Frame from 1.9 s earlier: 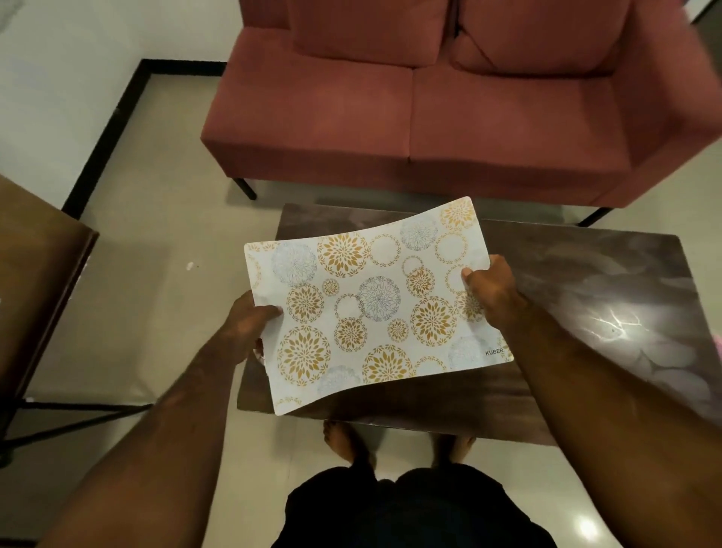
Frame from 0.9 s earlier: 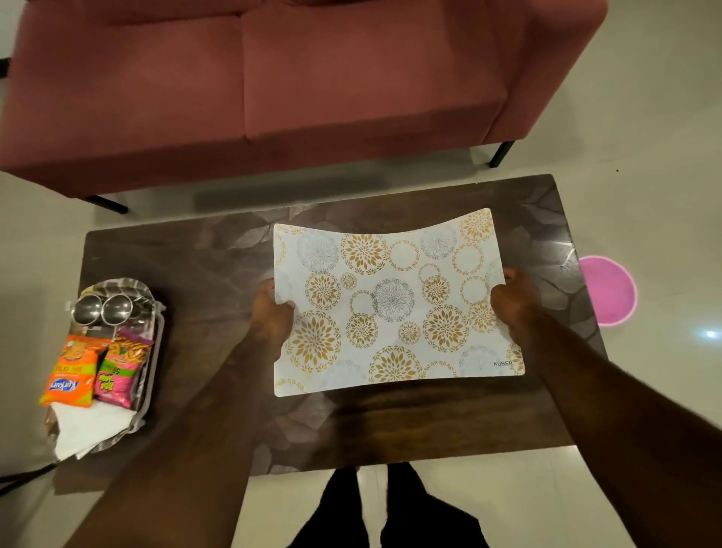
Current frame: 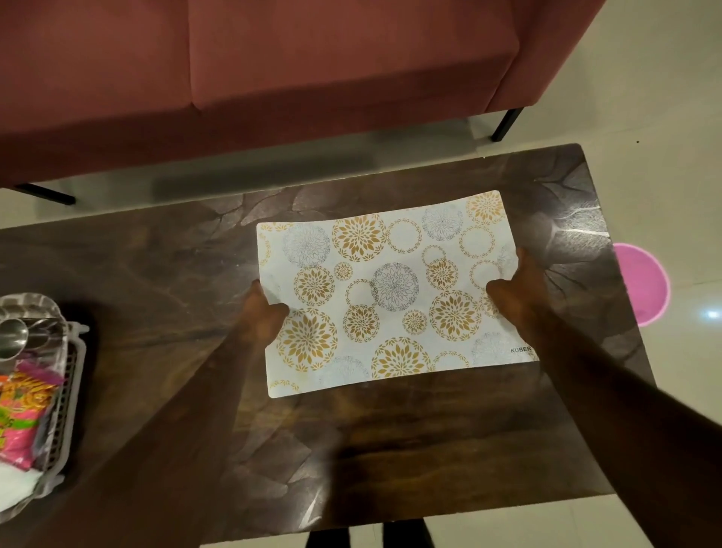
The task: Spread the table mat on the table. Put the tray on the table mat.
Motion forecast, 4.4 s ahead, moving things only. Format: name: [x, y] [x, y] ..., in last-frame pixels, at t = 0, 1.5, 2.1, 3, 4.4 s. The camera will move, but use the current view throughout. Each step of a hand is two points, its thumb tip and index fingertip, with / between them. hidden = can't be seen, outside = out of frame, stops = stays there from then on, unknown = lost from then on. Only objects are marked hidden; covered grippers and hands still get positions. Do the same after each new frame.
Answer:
white floral table mat: [394, 294] [422, 266] stops
oval patterned serving tray: [25, 395] [25, 395] [25, 395] [23, 405] [120, 419]
orange Kurkure snack packet: outside outside outside outside [7, 460]
pink snack packet: [23, 415] [23, 415] [23, 415] [37, 411] [110, 432]
folded white paper napkins: [16, 486] [16, 486] [16, 486] [13, 490] [55, 524]
small steel cup: outside outside outside [27, 326] [69, 364]
small steel cup: [10, 338] [10, 338] [10, 338] [69, 321] [112, 356]
left hand: [287, 306]/[276, 286] [160, 417]/[144, 373] outside outside [21, 519]/[30, 514]
right hand: [484, 283]/[499, 253] [268, 354]/[270, 296] [60, 430]/[60, 418] [87, 413]/[79, 405] [168, 435]/[169, 421]

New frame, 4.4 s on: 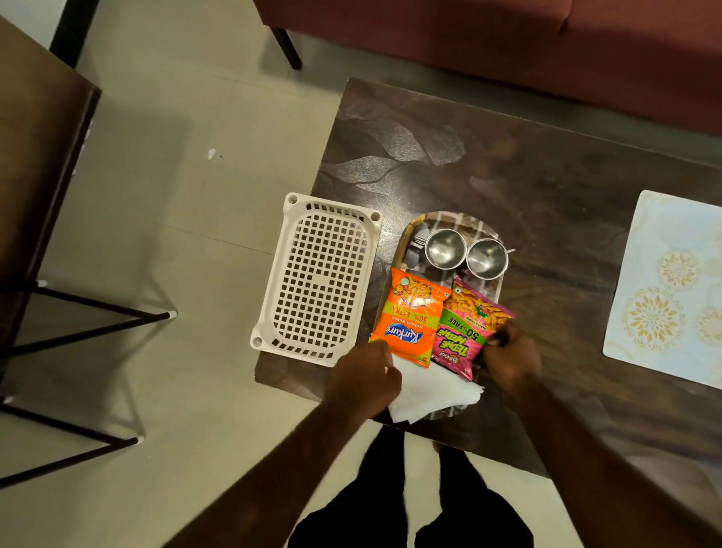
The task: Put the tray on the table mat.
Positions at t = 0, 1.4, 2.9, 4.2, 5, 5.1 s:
orange Kurkure snack packet: [411, 318] [411, 318] [407, 314] [298, 276] [271, 285] [271, 285]
pink snack packet: [468, 329] [468, 329] [456, 329] [347, 298] [339, 283] [339, 283]
folded white paper napkins: [429, 391] [373, 386] [278, 253] stops
left hand: [392, 372]/[390, 369] [351, 397]/[349, 378] [407, 338]/[380, 321] [311, 315]/[302, 282] [446, 269]/[432, 219] [453, 268]/[430, 221]
right hand: [489, 351]/[485, 338] [396, 406]/[396, 398] [451, 340]/[480, 318] [388, 310]/[388, 268] [465, 274]/[491, 233] [459, 267]/[493, 236]

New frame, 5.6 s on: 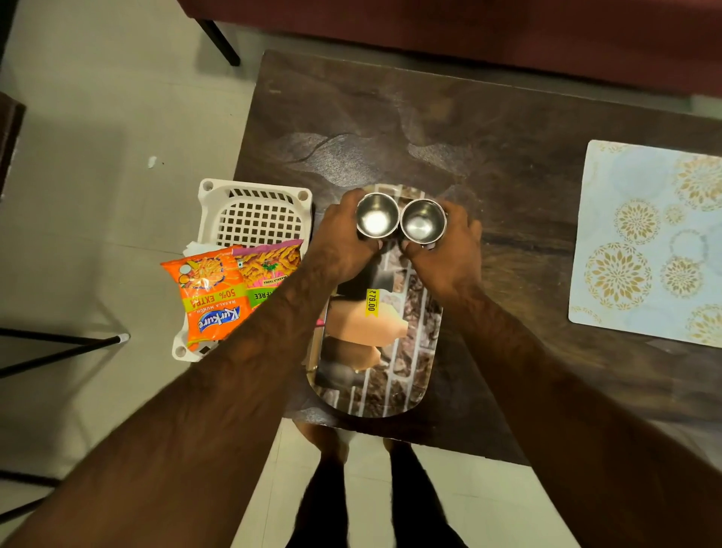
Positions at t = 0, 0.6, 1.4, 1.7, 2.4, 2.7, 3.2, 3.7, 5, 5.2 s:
orange Kurkure snack packet: [211, 294] [211, 294] [211, 294] [211, 294] [211, 294] [229, 294] [215, 292] [211, 300] [364, 307] [363, 309]
pink snack packet: [269, 272] [269, 272] [268, 286] [279, 288] [421, 303] [424, 299] [421, 301] [415, 297] [422, 311] [418, 312]
left hand: [380, 246]/[365, 196] [381, 247]/[361, 195] [236, 296]/[238, 256] [246, 288]/[239, 246] [271, 298]/[276, 277] [197, 301]/[201, 280] [207, 303]/[174, 319] [221, 308]/[196, 321] [360, 291]/[335, 266] [361, 288]/[336, 267]
right hand: [408, 243]/[437, 205] [406, 245]/[444, 202] [261, 293]/[288, 267] [277, 294]/[297, 271] [422, 306]/[438, 287] [429, 295]/[428, 287] [449, 303]/[469, 276] [413, 317]/[413, 287] [421, 316]/[418, 279] [425, 321]/[412, 283]

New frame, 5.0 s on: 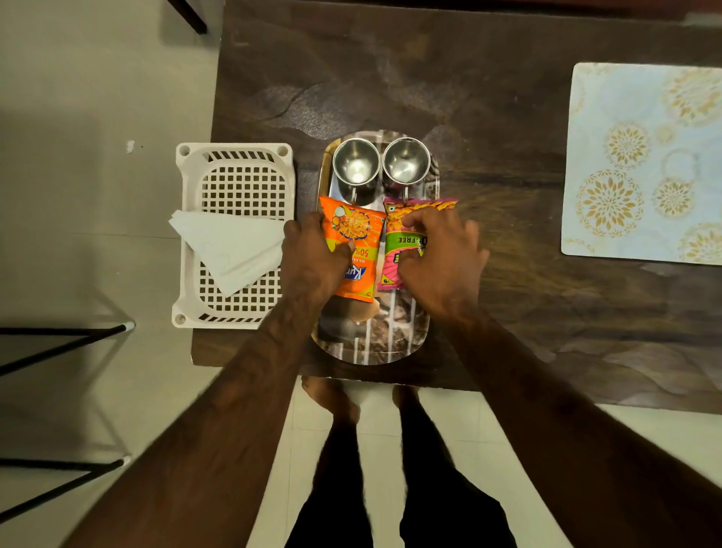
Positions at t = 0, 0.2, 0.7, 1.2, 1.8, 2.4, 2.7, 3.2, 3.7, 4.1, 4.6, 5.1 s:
orange Kurkure snack packet: [352, 246] [349, 245] [273, 243] stops
folded white paper napkins: [231, 246] [231, 246] [258, 240] [241, 260] [266, 256] [289, 253] [297, 258] [312, 259] [312, 262] [318, 253] stops
left hand: [351, 241]/[324, 220] [351, 239]/[324, 221] [242, 234]/[243, 205] [236, 255]/[234, 235] [266, 243]/[279, 234] [292, 263]/[304, 243] [285, 227]/[314, 225] [303, 260]/[316, 238] [305, 253]/[312, 236] [314, 255]/[323, 236] [303, 254]/[310, 236] [324, 263]/[321, 238]
right hand: [412, 258]/[407, 222] [417, 263]/[402, 228] [408, 266]/[392, 249] [351, 284]/[328, 279] [315, 261]/[311, 236] [322, 258]/[336, 225] [321, 245]/[343, 215] [342, 243]/[353, 229] [355, 244]/[352, 233] [316, 271]/[325, 254] [330, 248]/[352, 223] [352, 244]/[353, 241]

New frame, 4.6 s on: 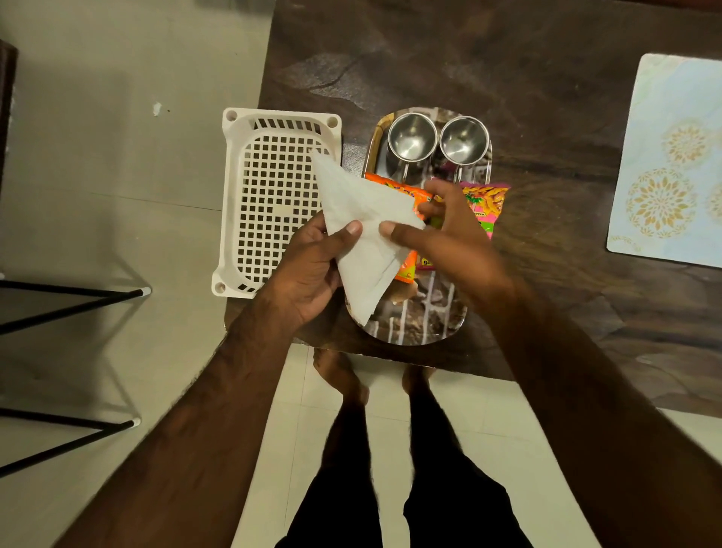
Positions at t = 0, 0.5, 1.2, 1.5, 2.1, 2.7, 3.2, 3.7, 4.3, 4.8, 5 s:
orange Kurkure snack packet: [406, 199] [406, 199] [406, 199] [406, 199] [406, 199] [406, 199] [406, 199] [406, 199] [406, 199] [406, 199] [456, 145]
folded white paper napkins: [363, 234] [365, 232] [414, 328] [402, 313] [402, 309] [400, 315] stops
white plastic basket: [279, 206] [279, 206] [279, 206] [279, 206] [279, 206] [281, 209] [299, 243] [294, 247] [287, 251] stops
left hand: [357, 227]/[362, 210] [378, 237]/[375, 212] [376, 321]/[373, 307] [367, 300]/[359, 273] [352, 291]/[349, 273] [287, 310]/[292, 279] [297, 338]/[308, 321] [313, 354]/[315, 326] [399, 331]/[381, 333] [406, 318]/[383, 325] [406, 317]/[386, 320]
right hand: [386, 223]/[406, 199] [405, 220]/[406, 218] [436, 329]/[437, 320] [430, 325]/[431, 318] [432, 306]/[465, 312] [370, 278]/[388, 282] [358, 288]/[371, 291] [377, 274]/[390, 275] [432, 135]/[427, 126] [400, 91]/[410, 108] [396, 88]/[407, 118]

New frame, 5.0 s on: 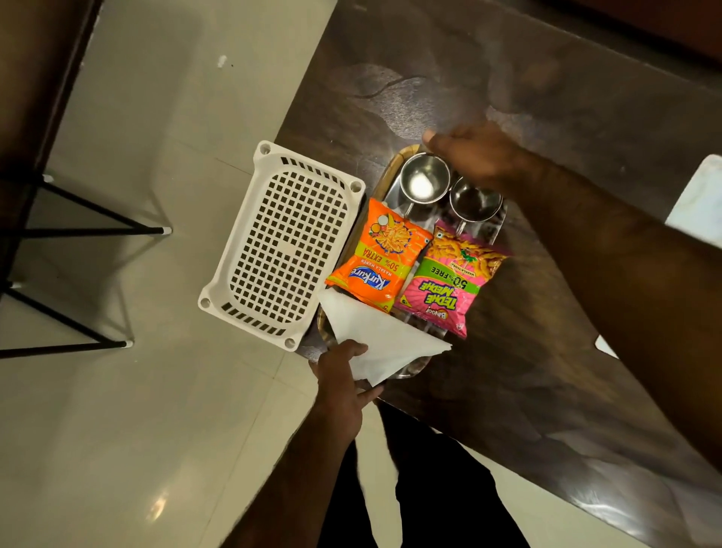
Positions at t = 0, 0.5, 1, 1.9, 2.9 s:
oval patterned serving tray: [410, 262] [423, 281] [443, 307] [707, 342] outside
orange Kurkure snack packet: [380, 255] [392, 272] [423, 292] outside outside
pink snack packet: [450, 279] [464, 304] [482, 349] outside outside
folded white paper napkins: [378, 337] [378, 349] [366, 352] [580, 309] [656, 259]
small steel cup: [425, 179] [447, 197] [513, 231] outside outside
small steel cup: [475, 200] [500, 224] [562, 280] outside outside
left hand: [368, 349]/[353, 341] [374, 365]/[363, 349] [367, 379]/[356, 353] [675, 352]/[634, 334] outside
right hand: [421, 127]/[434, 152] [454, 148]/[457, 176] [549, 186]/[535, 226] outside outside

